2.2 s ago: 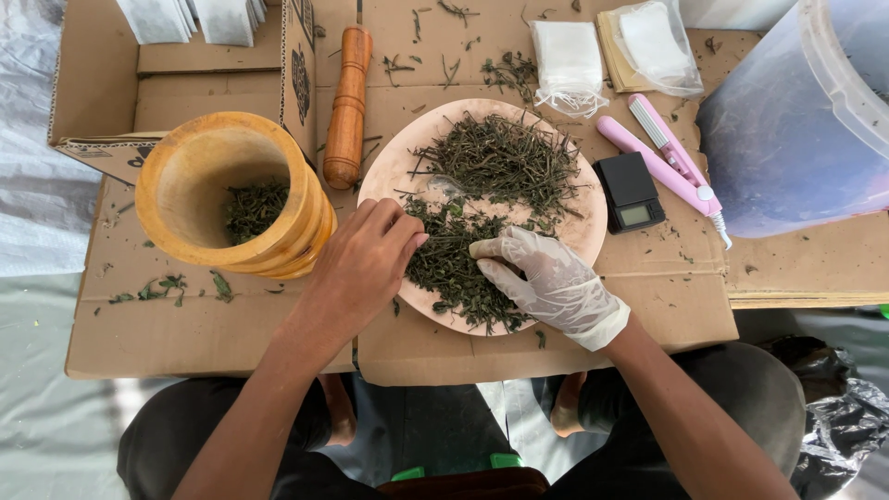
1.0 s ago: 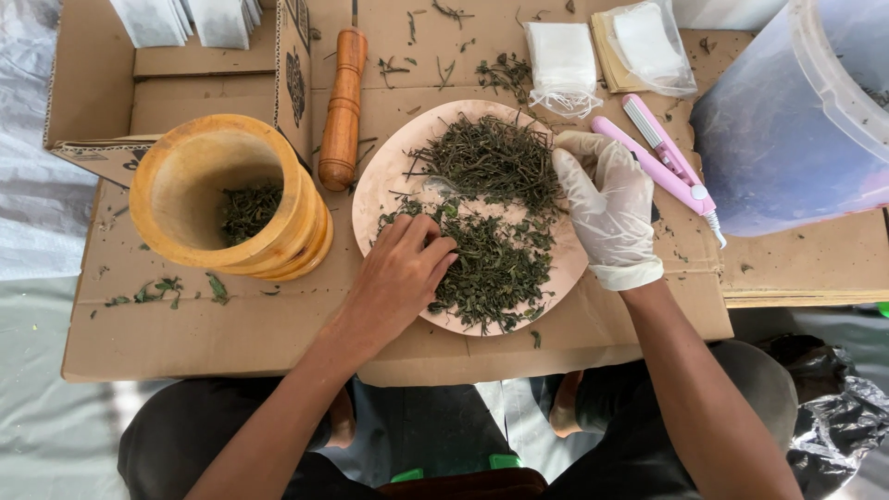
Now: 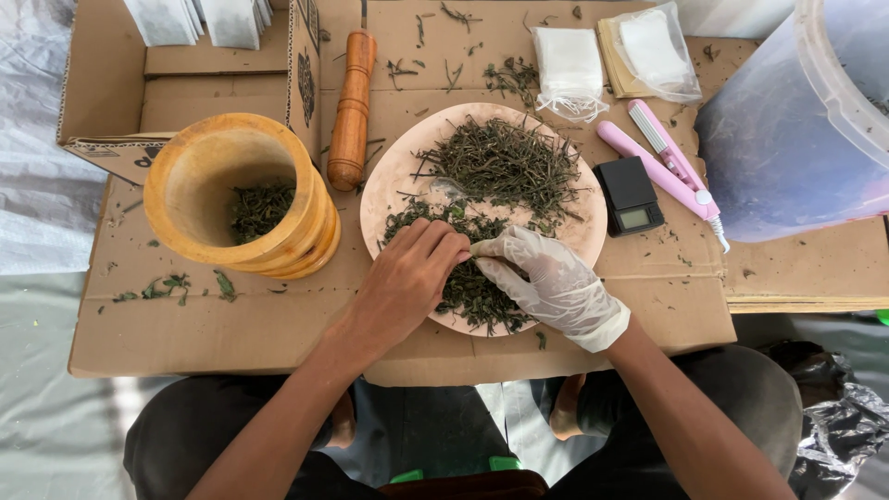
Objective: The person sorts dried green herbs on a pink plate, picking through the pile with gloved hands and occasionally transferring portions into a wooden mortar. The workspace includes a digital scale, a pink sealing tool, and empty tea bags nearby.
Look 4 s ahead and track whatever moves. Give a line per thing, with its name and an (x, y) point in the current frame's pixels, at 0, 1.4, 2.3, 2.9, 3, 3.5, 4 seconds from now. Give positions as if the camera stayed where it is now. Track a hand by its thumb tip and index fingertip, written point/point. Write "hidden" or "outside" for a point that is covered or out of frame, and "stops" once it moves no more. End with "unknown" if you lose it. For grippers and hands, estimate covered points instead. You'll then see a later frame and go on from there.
left hand: (465, 252)/(463, 256) (479, 271)/(477, 259) (476, 261)/(470, 255) stops
right hand: (485, 260)/(475, 246) (494, 252)/(484, 253) (512, 254)/(515, 242) (516, 254)/(515, 245) (515, 252)/(516, 245) (516, 252)/(513, 248) (504, 255)/(502, 250)

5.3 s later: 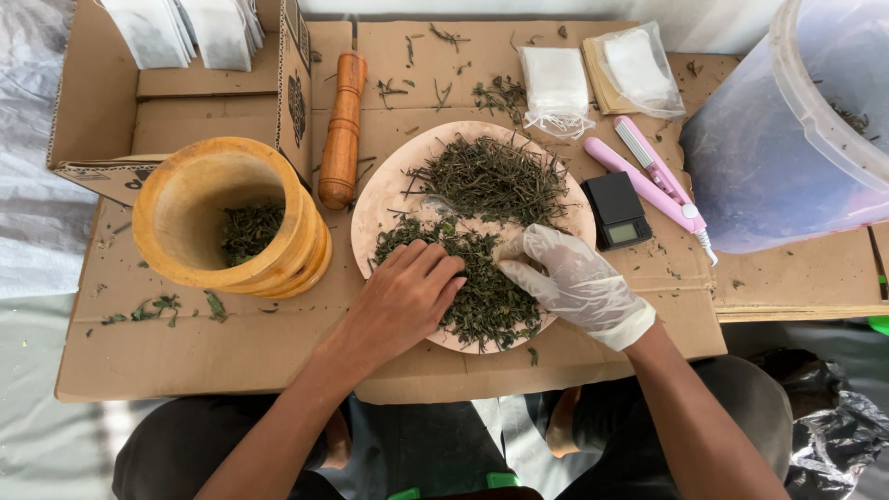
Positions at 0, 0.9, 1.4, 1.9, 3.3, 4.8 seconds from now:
left hand: (462, 279)/(458, 275) (461, 288)/(459, 299) (453, 272)/(463, 280) (466, 273)/(472, 276) (451, 278)/(439, 285) (457, 265)/(459, 266)
right hand: (497, 261)/(497, 258) (505, 278)/(502, 278) (489, 262)/(473, 252) (478, 270)/(472, 265) (465, 286)/(460, 268) (486, 256)/(482, 255)

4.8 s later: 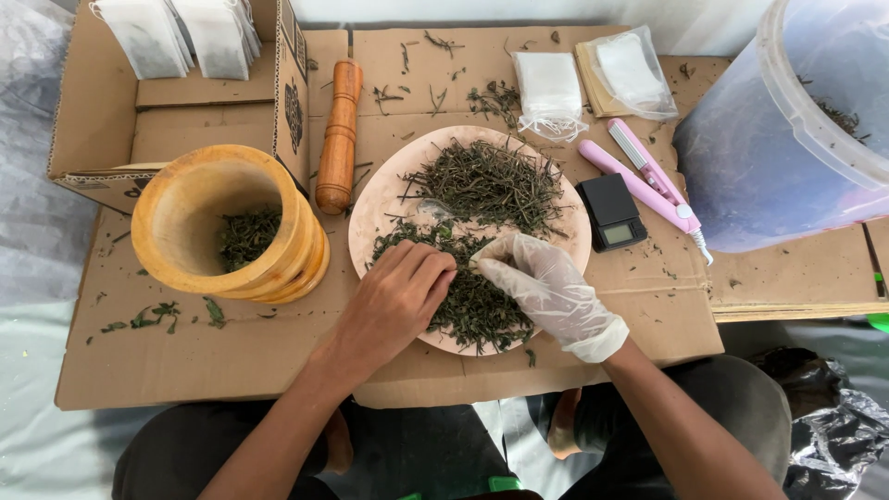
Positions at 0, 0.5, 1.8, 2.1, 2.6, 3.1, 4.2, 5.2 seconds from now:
pile of dried green herb leaves: (472, 293) (476, 289) (459, 288) (454, 292) (451, 291) (450, 296) (457, 289) (448, 289)
left hand: (453, 272)/(455, 273) (439, 262)/(440, 265) (406, 256)/(409, 248) (388, 255)/(408, 238) (376, 251)/(383, 242) (381, 246)/(387, 238) (408, 257)/(405, 262) (405, 235)/(403, 244)
right hand: (482, 262)/(478, 261) (535, 198)/(534, 201) (442, 242)/(441, 230) (443, 239)/(449, 237) (421, 220)/(421, 222) (391, 216)/(399, 209) (463, 274)/(451, 262) (458, 289)/(449, 281)

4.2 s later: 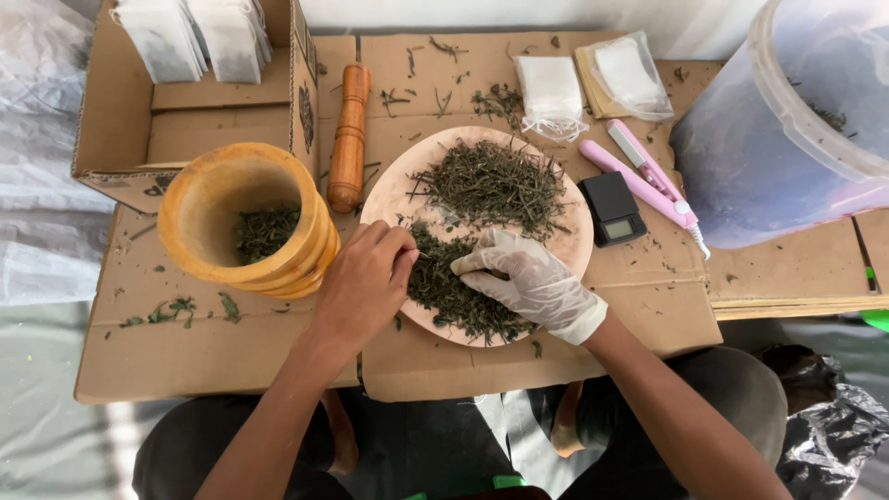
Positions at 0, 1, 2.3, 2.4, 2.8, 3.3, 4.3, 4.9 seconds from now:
left hand: (413, 256)/(410, 261) (411, 233)/(409, 243) (422, 241)/(420, 251) (429, 245)/(428, 252) (425, 234)/(432, 226) (429, 245)/(429, 247) (447, 257)/(454, 257) (424, 241)/(424, 224)
right hand: (466, 272)/(454, 260) (462, 287)/(452, 279) (461, 283)/(451, 271) (456, 272)/(447, 255) (489, 228)/(479, 214) (528, 255)/(519, 244) (487, 256)/(475, 227) (494, 260)/(488, 247)

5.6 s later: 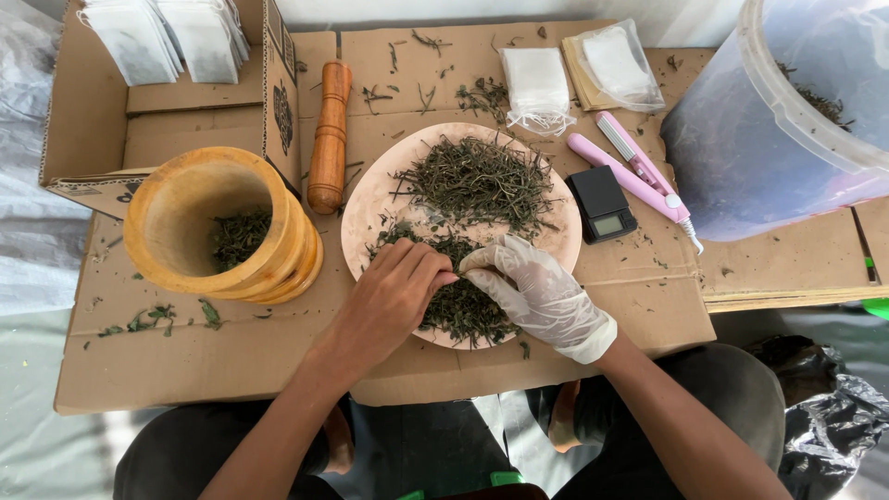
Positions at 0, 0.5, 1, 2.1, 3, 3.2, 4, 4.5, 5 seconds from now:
left hand: (454, 277)/(449, 277) (453, 278)/(440, 284) (428, 260)/(418, 267) (437, 275)/(439, 277) (436, 268)/(437, 274) (435, 269)/(440, 273) (433, 271)/(439, 273) (441, 276)/(442, 281) (442, 273)/(439, 277)
right hand: (472, 272)/(465, 265) (475, 269)/(469, 266) (529, 215)/(529, 209) (470, 266)/(462, 256) (466, 268)/(455, 263) (467, 271)/(463, 264) stops

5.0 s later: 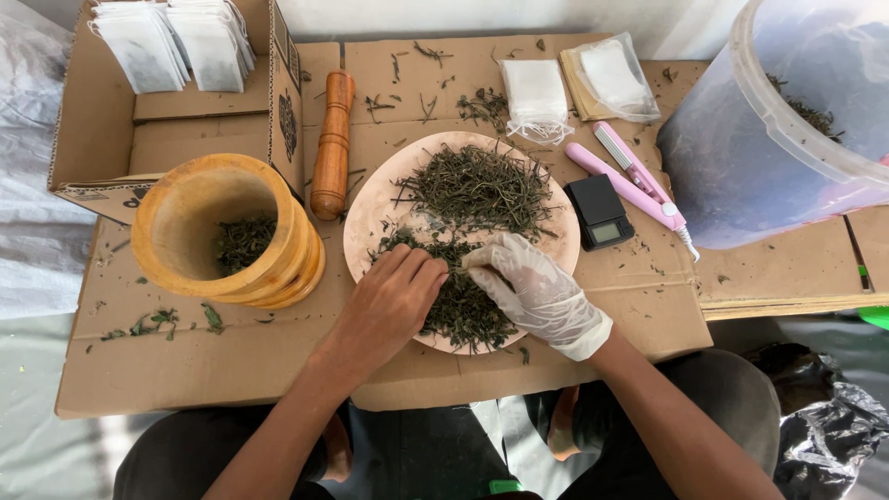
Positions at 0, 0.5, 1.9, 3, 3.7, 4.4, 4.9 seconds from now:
left hand: (444, 276)/(441, 280) (431, 268)/(441, 262) (449, 281)/(464, 281) (435, 258)/(443, 249) (456, 257)/(454, 244) (426, 240)/(428, 244) (438, 252)/(435, 253)
right hand: (472, 273)/(465, 264) (485, 257)/(481, 258) (461, 282)/(451, 241) (533, 205)/(563, 157) (481, 249)/(484, 244) (514, 216)/(509, 213) (467, 255)/(456, 249)

